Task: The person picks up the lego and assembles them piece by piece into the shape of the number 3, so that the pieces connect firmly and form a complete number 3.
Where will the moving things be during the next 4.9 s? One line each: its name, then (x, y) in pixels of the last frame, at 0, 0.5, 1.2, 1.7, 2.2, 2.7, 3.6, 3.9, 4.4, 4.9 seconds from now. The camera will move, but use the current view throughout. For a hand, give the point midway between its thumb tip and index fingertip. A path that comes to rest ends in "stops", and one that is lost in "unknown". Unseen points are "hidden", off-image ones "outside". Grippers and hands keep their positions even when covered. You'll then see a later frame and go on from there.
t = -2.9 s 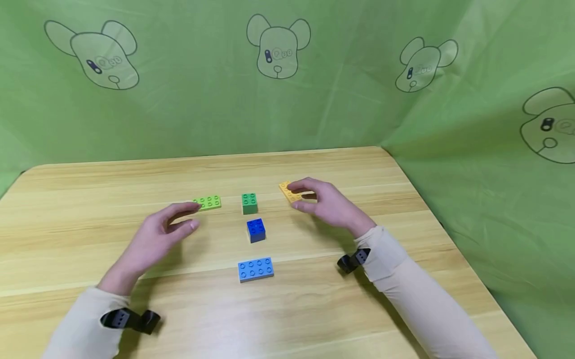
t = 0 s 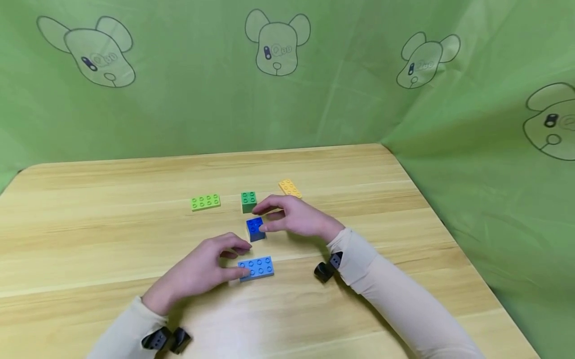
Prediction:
dark blue square brick: (255, 229) (255, 229) (256, 229) (259, 226) (262, 228) (263, 233) (265, 250) (265, 254) stops
right hand: (271, 219) (269, 222) (268, 226) (271, 222) (274, 224) (275, 230) (276, 249) (276, 255) (277, 258) (279, 259)

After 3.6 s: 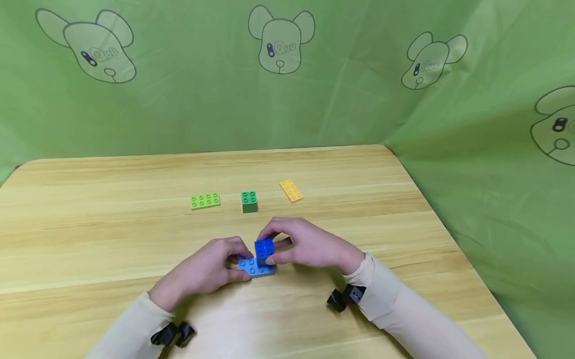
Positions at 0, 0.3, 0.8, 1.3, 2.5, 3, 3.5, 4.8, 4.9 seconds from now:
left hand: (267, 267) (266, 268) (267, 267) (267, 267) (267, 268) (247, 232) (238, 218) (217, 199) (217, 199)
right hand: (276, 250) (276, 256) (277, 260) (279, 261) (279, 265) stops

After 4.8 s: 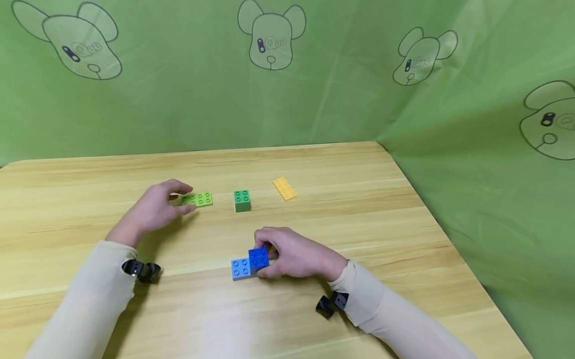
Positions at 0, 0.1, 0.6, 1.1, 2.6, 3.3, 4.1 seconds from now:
lime green rectangular plate: (198, 199) (198, 199) (198, 200) (197, 203) (197, 211) (203, 217) (207, 222)
left hand: (209, 198) (208, 199) (209, 202) (207, 205) (206, 214) (213, 219) (217, 225)

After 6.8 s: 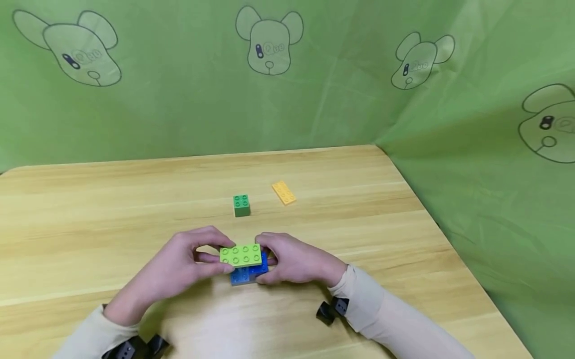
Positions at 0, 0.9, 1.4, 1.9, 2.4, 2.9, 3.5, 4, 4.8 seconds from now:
left hand: (249, 257) (257, 265) (257, 264) (259, 263) (259, 264) (258, 265) (258, 265) (249, 242) (237, 212)

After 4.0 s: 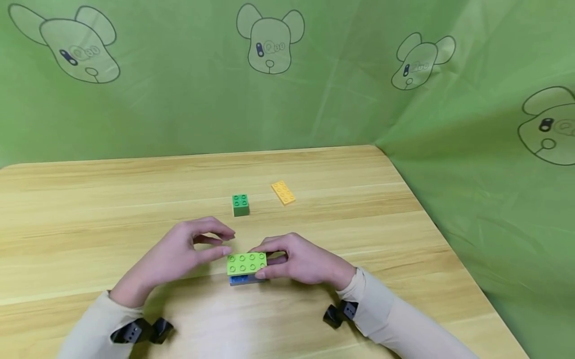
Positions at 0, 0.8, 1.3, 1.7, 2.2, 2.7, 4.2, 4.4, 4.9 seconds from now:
green square brick: (241, 204) (241, 204) (241, 204) (241, 204) (241, 204) (240, 204) (241, 213) (240, 217) (236, 216)
left hand: (249, 242) (237, 212) (239, 201) (244, 196) (252, 195) (255, 201) (255, 211) (255, 214) (251, 215)

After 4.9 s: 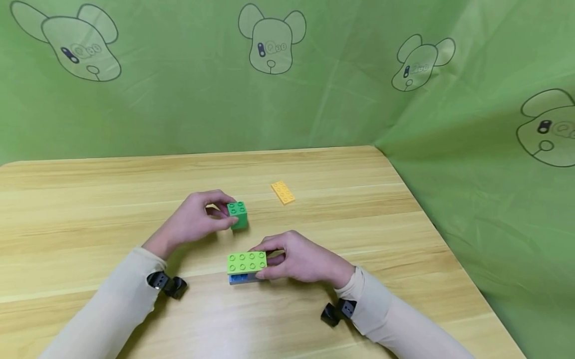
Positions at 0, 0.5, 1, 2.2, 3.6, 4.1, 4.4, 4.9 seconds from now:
green square brick: (237, 215) (236, 214) (239, 216) (250, 234) (257, 253) stops
left hand: (252, 214) (251, 213) (255, 217) (265, 235) (273, 254) stops

